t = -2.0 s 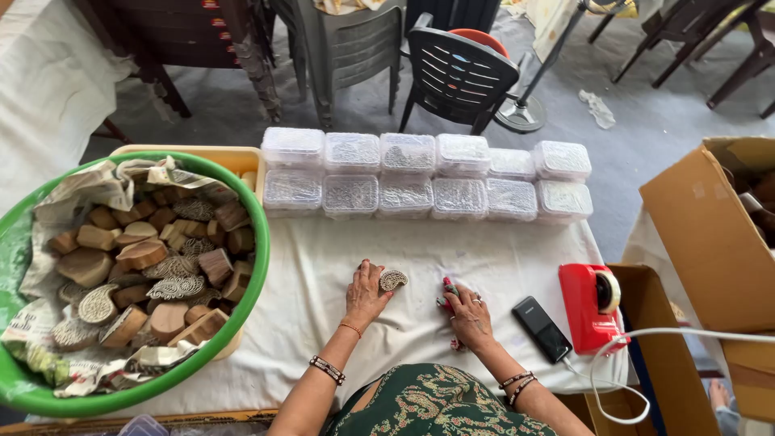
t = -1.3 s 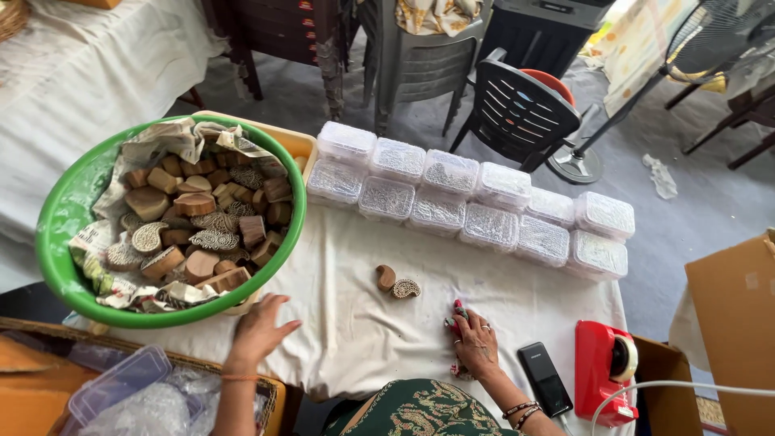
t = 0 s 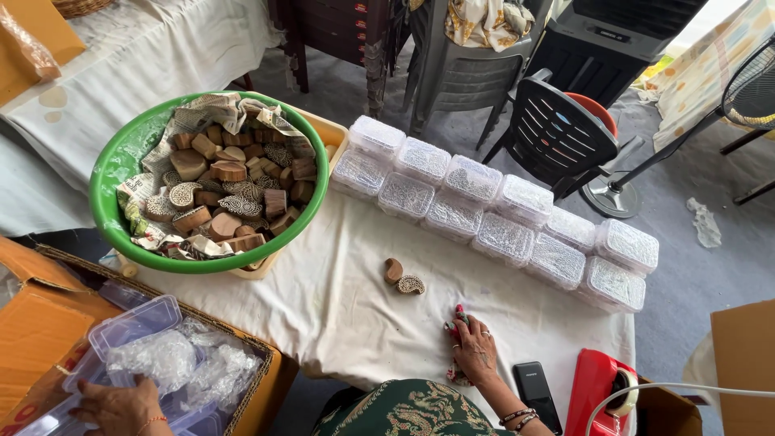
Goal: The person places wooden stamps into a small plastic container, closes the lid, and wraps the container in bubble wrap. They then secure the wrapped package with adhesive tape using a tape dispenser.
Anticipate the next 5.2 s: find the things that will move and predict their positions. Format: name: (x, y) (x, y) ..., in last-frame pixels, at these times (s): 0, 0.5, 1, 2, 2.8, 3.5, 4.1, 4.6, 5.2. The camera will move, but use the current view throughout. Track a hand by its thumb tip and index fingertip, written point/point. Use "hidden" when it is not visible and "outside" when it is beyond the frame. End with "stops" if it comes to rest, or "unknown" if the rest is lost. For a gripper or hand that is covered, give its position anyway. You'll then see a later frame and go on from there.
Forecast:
carved wooden paisley stamp: (411, 286) (411, 286) (411, 286) (411, 286) (411, 286) (411, 286) (413, 284) (427, 271) (436, 308)
small clear plastic container with hinged lid: hidden hidden hidden (48, 367) (410, 274) (442, 312) (450, 304) stops
left hand: (141, 376)/(79, 388) (127, 377)/(112, 390) (136, 373)/(107, 392) (56, 358)/(46, 358) (367, 238)/(373, 234) (415, 268)/(414, 258) (409, 297)/(412, 273) (430, 284)/(419, 259) (427, 308)/(429, 284)
right hand: (458, 347)/(457, 320) (459, 348)/(459, 321) (458, 347)/(458, 322) (459, 345)/(458, 321) (473, 346)/(473, 319) (466, 320)/(462, 313) (475, 311)/(481, 304) (466, 309)/(478, 303) (450, 305)/(452, 302)

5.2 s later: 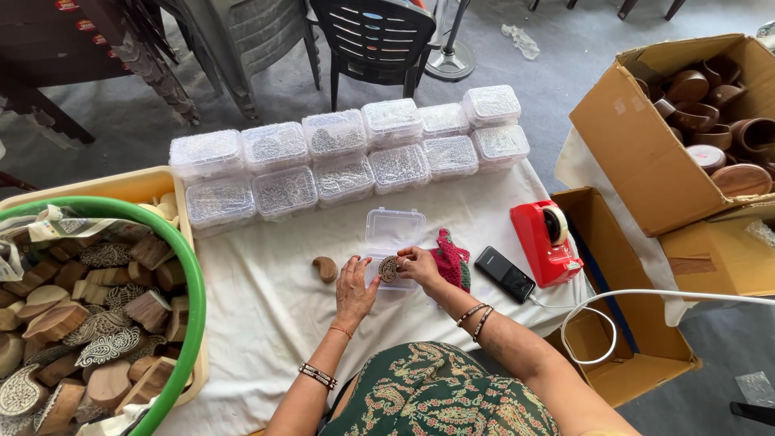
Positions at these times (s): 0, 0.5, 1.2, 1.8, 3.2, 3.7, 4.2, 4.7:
carved wooden paisley stamp: (325, 268) (319, 263) (372, 259) (371, 271) stops
left hand: (381, 280)/(369, 259) (352, 276)/(345, 262) (357, 259)/(362, 256) (373, 278)/(367, 266) (380, 277)/(368, 259) (351, 248)/(343, 239) (363, 254)/(361, 247) (367, 274)/(354, 262)
right hand: (398, 259)/(397, 255) (387, 267)/(385, 251) (386, 259)/(383, 249) (394, 265)/(396, 254) (396, 277)/(393, 260) (415, 232)/(420, 220) (411, 251)/(411, 244) (408, 273)/(415, 257)

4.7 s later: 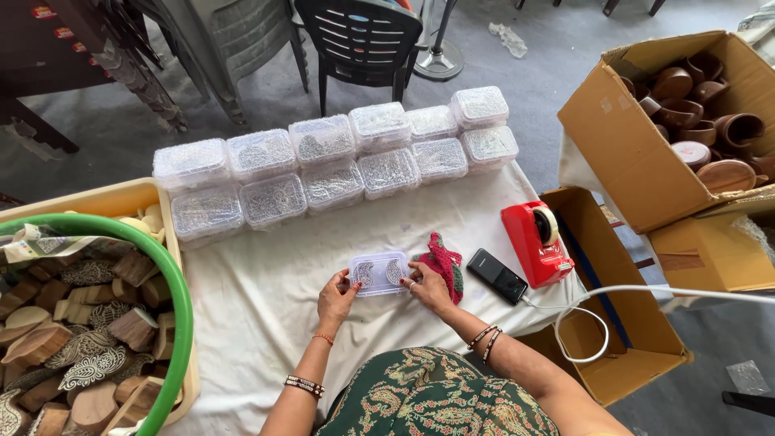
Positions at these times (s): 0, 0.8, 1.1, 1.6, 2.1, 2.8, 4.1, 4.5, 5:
carved wooden paisley stamp: (394, 271) (391, 243) (392, 248) (393, 268) (394, 269) (392, 267) (386, 265) hidden hidden
carved wooden paisley stamp: (363, 274) (361, 252) (363, 258) (366, 277) (366, 276) (366, 279) (363, 279) (363, 279) hidden
small clear plastic container with hinged lid: (379, 274) (374, 248) (377, 254) (378, 274) stops
sheet of bubble wrap: hidden hidden hidden hidden hidden hidden outside (281, 347) (366, 311)
left hand: (361, 283)/(348, 271) (357, 258)/(338, 231) (378, 281)/(352, 239) (381, 303)/(364, 265) (381, 302)/(365, 266) (369, 307)/(357, 270) outside (273, 365)/(260, 352) (342, 292)/(353, 275)
right hand: (403, 281)/(409, 264) (402, 251)/(402, 236) (403, 255)/(404, 242) (400, 277)/(402, 262) (400, 278)/(403, 262) (401, 276)/(400, 260) (408, 268)/(405, 270) (392, 269)/(385, 261) (376, 284)/(371, 271)

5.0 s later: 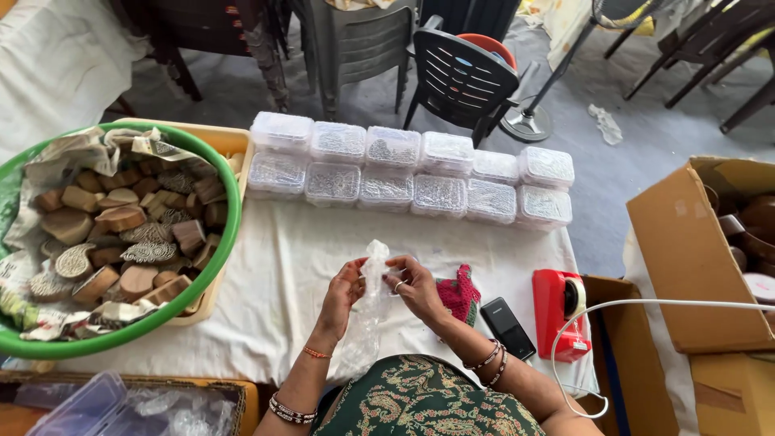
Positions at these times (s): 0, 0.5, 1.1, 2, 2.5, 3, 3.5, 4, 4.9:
sheet of bubble wrap: (368, 297) (381, 266) (383, 267) (375, 258) (371, 268) (366, 276) (378, 264) (399, 272) (376, 259)
left hand: (355, 269)/(369, 261) (368, 267)/(371, 257) (382, 269)/(363, 249) (328, 240)/(333, 246) (347, 247)/(355, 248) (340, 245)/(344, 245) (344, 239)/(348, 243) (397, 269)/(396, 257) (358, 240)/(354, 224)
right hand: (385, 278)/(386, 265) (412, 261)/(415, 249) (401, 272)/(401, 268) (442, 258)/(441, 252) (386, 274)/(406, 249) (415, 263)/(411, 260) (421, 257)/(419, 252) (416, 233)/(407, 234) (406, 271)/(417, 253)

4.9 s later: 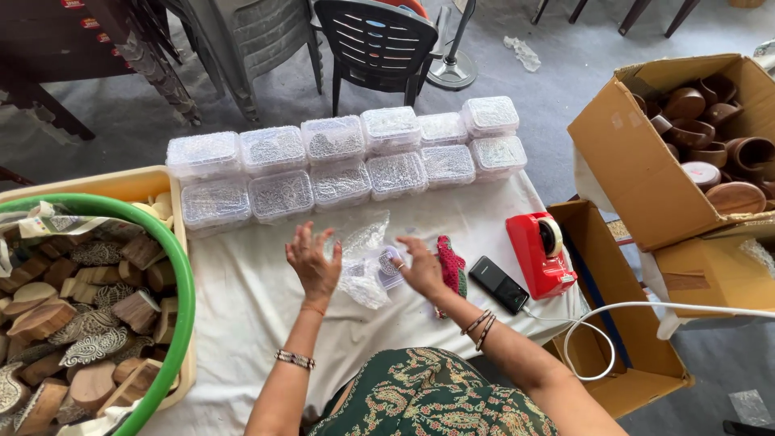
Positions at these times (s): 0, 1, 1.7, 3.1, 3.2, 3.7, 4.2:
sheet of bubble wrap: (361, 258) (375, 254) (374, 254) (346, 275) (343, 274) (340, 273) (336, 269)
left hand: (337, 244)/(327, 230) (334, 297)/(339, 287) (356, 291)/(341, 274) (378, 316)/(368, 283) (369, 313)/(362, 287) (318, 268)/(305, 250) (384, 312)/(364, 281)
right hand: (394, 259)/(399, 238) (414, 246)/(410, 237) (416, 269)/(420, 239) (376, 288)/(363, 263) (376, 293)/(364, 270) stops

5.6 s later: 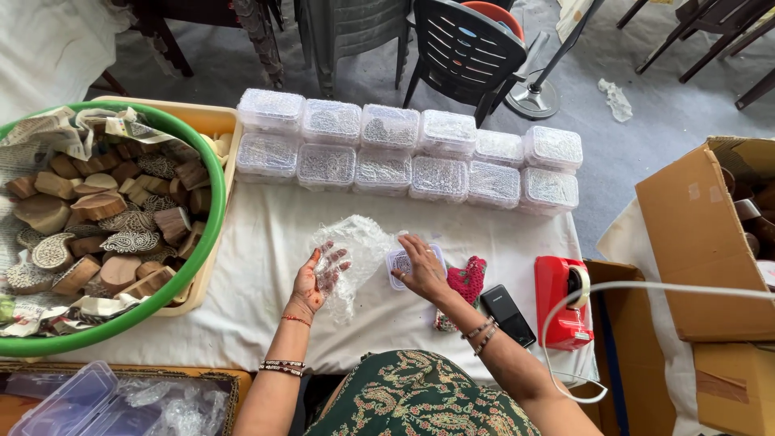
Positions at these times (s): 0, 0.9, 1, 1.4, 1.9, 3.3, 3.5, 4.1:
small clear plastic container with hinged lid: (414, 268) (414, 268) (414, 268) (410, 262) (419, 241) (370, 256) stops
sheet of bubble wrap: (349, 258) (333, 256) (335, 256) (340, 248) (342, 249) (359, 255) stops
left hand: (316, 248)/(332, 241) (355, 288)/(355, 248) (361, 298)/(357, 253) (368, 283)/(354, 238) (368, 289)/(362, 261) (362, 298)/(361, 296) (364, 292)/(362, 285) (367, 288)/(363, 285)
right hand: (392, 271)/(400, 236) (379, 215)/(380, 212) (386, 217)/(394, 204) (412, 299)/(406, 250) (423, 270)/(430, 225) (404, 269)/(416, 267) (409, 268)/(412, 272) (406, 269)/(408, 270)

